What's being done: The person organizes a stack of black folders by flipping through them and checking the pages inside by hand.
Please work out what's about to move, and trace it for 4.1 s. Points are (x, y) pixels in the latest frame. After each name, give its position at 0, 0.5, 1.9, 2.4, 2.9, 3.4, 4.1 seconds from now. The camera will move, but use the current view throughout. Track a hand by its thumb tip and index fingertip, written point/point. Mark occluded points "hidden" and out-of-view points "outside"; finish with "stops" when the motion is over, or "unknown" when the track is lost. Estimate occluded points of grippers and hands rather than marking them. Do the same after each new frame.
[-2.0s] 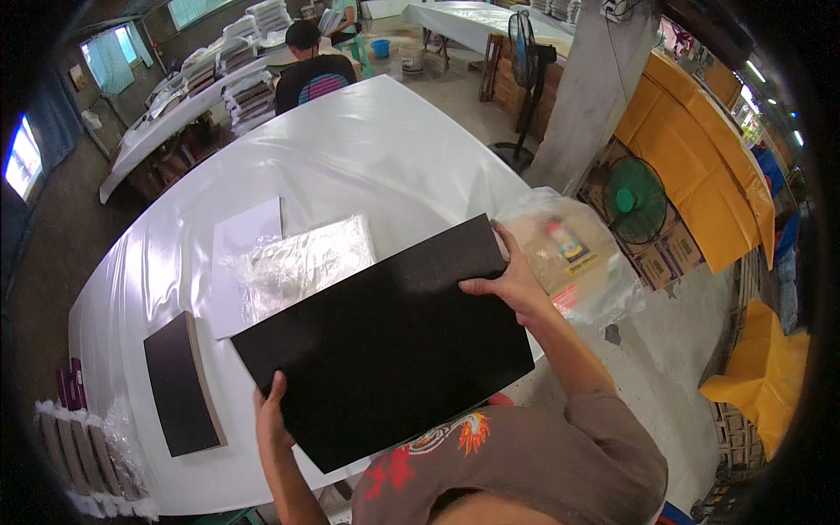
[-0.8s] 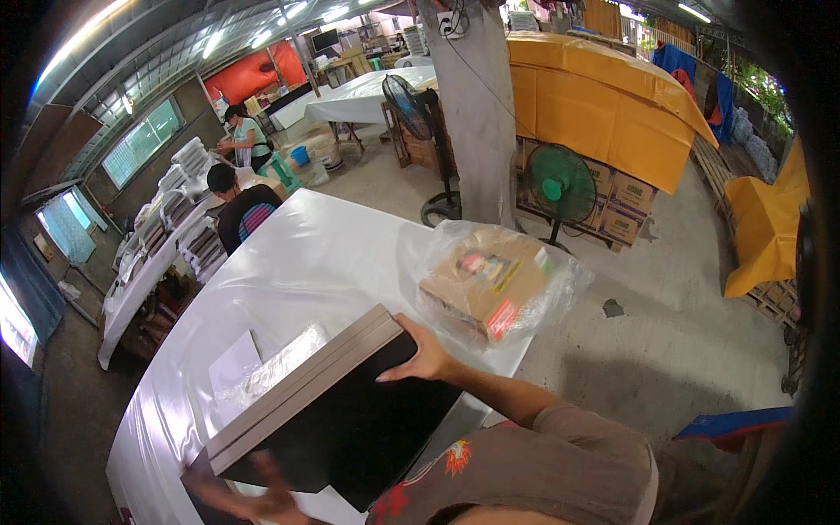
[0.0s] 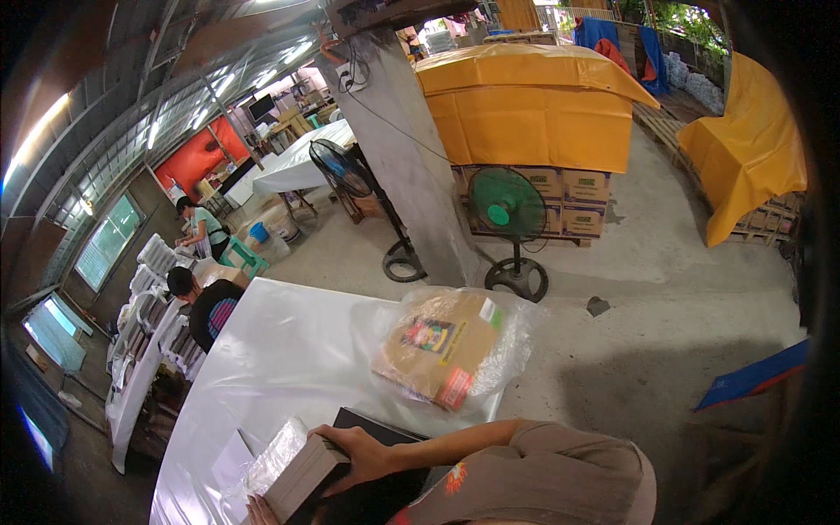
thick stack of black folders: (304, 483) (301, 510) (294, 507) (290, 509) stops
left hand: (318, 509)/(255, 495) (336, 515)/(275, 501) outside/(298, 513) outside/(307, 518) outside/(299, 512) outside/(299, 514) outside/(298, 512)
right hand: (327, 487)/(309, 435) (302, 450)/(292, 447) (326, 466)/(290, 448) (307, 468)/(286, 455) (295, 456)/(281, 453) (324, 470)/(281, 447) (325, 469)/(281, 446)

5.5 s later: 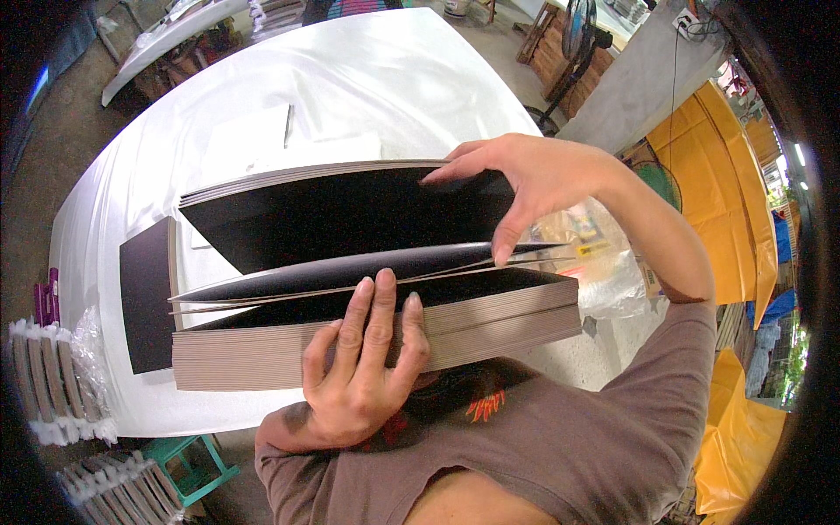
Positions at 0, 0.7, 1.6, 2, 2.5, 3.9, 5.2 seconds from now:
left hand: (438, 351)/(404, 303) (407, 325)/(407, 298) (406, 328)/(409, 287) (423, 338)/(407, 280) (406, 330)/(409, 284) (412, 336)/(411, 295) (413, 332)/(412, 301)
right hand: (504, 264)/(434, 177) (477, 249)/(435, 195) (504, 274)/(429, 194) (477, 203)/(429, 183) (495, 245)/(433, 184) (505, 253)/(432, 181) (482, 244)/(426, 184)

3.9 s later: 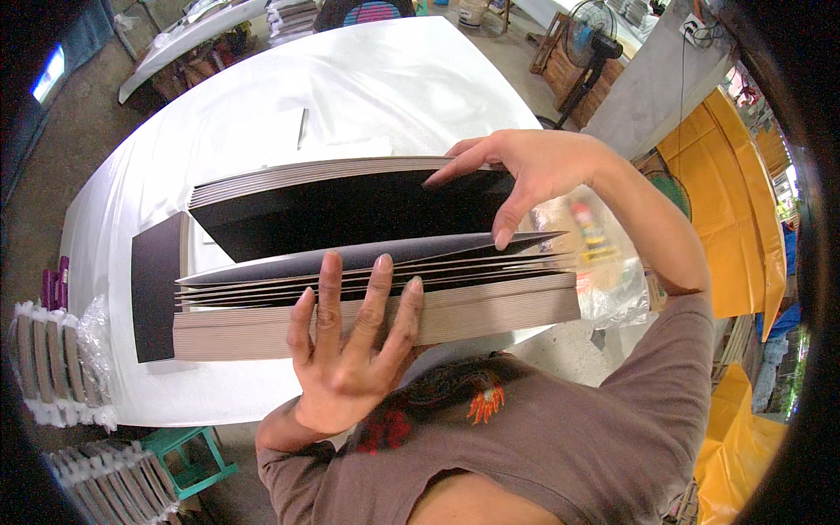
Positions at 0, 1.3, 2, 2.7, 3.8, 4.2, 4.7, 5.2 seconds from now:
right hand: (504, 250)/(437, 180) (482, 240)/(430, 182) (484, 250)/(436, 191) (477, 215)/(431, 199) (494, 256)/(441, 192) (499, 247)/(439, 190) (493, 257)/(435, 192) (481, 225)/(431, 195)

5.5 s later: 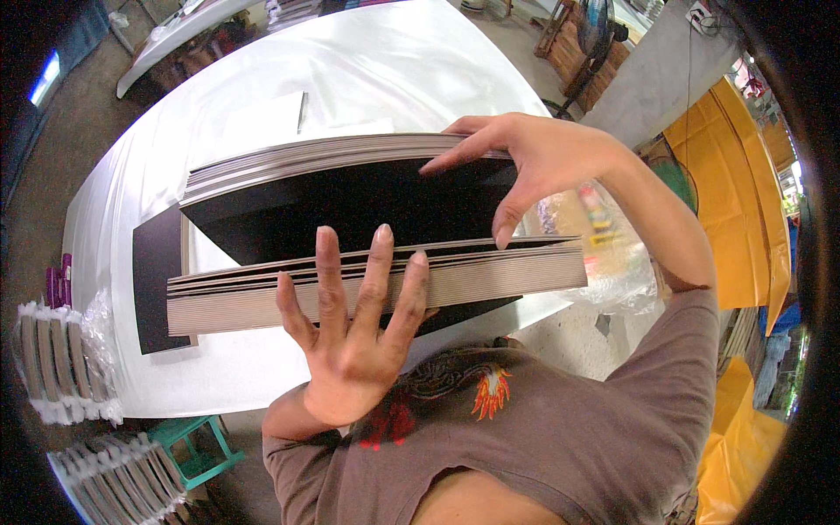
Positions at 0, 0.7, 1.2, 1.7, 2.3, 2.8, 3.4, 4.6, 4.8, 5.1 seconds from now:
left hand: (418, 301)/(416, 255) (406, 312)/(416, 276) (401, 321)/(413, 289) (410, 309)/(418, 276) (420, 314)/(417, 268) (423, 313)/(417, 267) (409, 302)/(415, 270) (405, 311)/(416, 280) (402, 307)/(415, 277) (413, 315)/(421, 279)
right hand: (500, 244)/(437, 168) (497, 240)/(432, 169) (494, 239)/(431, 166) (494, 210)/(433, 161) (506, 226)/(434, 164) (498, 205)/(442, 174) (519, 230)/(447, 176) (509, 250)/(444, 178) (516, 249)/(446, 175) (499, 201)/(447, 189)

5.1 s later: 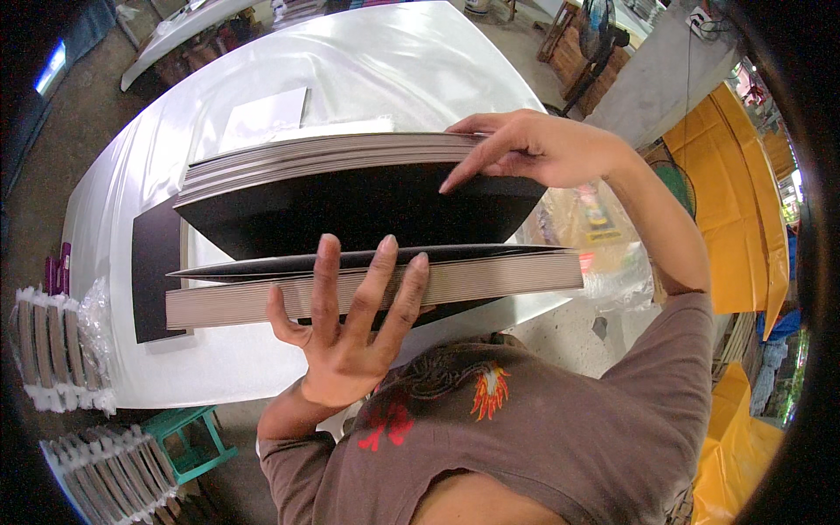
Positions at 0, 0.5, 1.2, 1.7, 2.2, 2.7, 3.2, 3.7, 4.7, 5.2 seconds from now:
left hand: (408, 299)/(416, 262) (404, 300)/(416, 275) (398, 293)/(410, 270) (396, 298)/(407, 265) (401, 306)/(414, 273) (401, 302)/(412, 267) (398, 306)/(410, 273) (392, 310)/(410, 277) (397, 303)/(409, 274) (401, 304)/(415, 276)
right hand: (494, 188)/(443, 175) (517, 246)/(445, 169) (542, 263)/(446, 180) (542, 248)/(451, 180) (522, 194)/(460, 184) (542, 248)/(460, 180) unknown

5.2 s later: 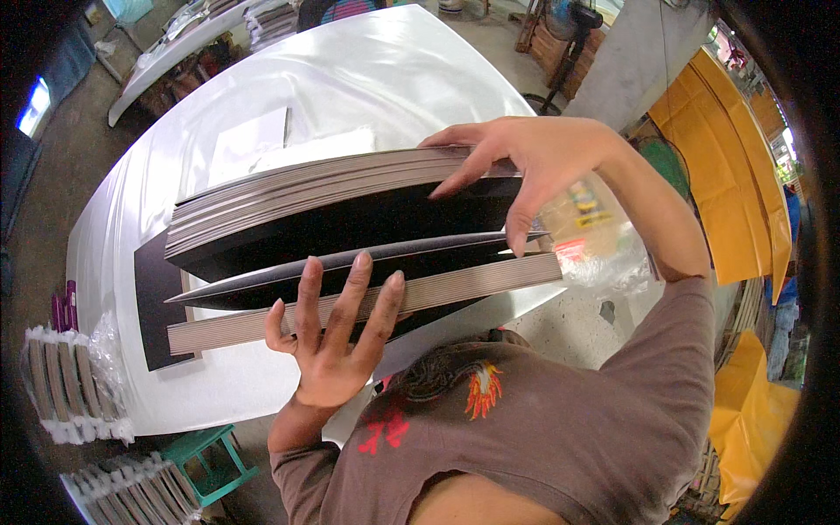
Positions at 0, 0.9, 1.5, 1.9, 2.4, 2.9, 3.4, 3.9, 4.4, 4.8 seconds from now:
thick stack of black folders: (346, 210) (347, 211) (319, 231) (307, 234) outside (304, 168) (363, 225) (378, 222) (362, 261) (364, 228)
thin stack of black folders: (367, 304) (367, 303) (370, 323) (359, 305) (354, 241) (381, 298) stops
left hand: (387, 309)/(395, 281) (386, 311)/(398, 281) (298, 346)/(236, 302) (340, 314)/(279, 294) (326, 163)/(292, 179) (269, 216)/(270, 198) (249, 284)/(242, 244) (248, 287)/(204, 278) (261, 325)/(231, 293) (285, 283)/(255, 270)
right hand: (513, 244)/(444, 192) (500, 223)/(436, 188) (483, 227)/(455, 135) (369, 221)/(325, 185) outside (372, 152)/(310, 59) (550, 228)/(510, 97) (487, 208)/(518, 156) (493, 170)/(485, 143) (474, 198)/(489, 149)

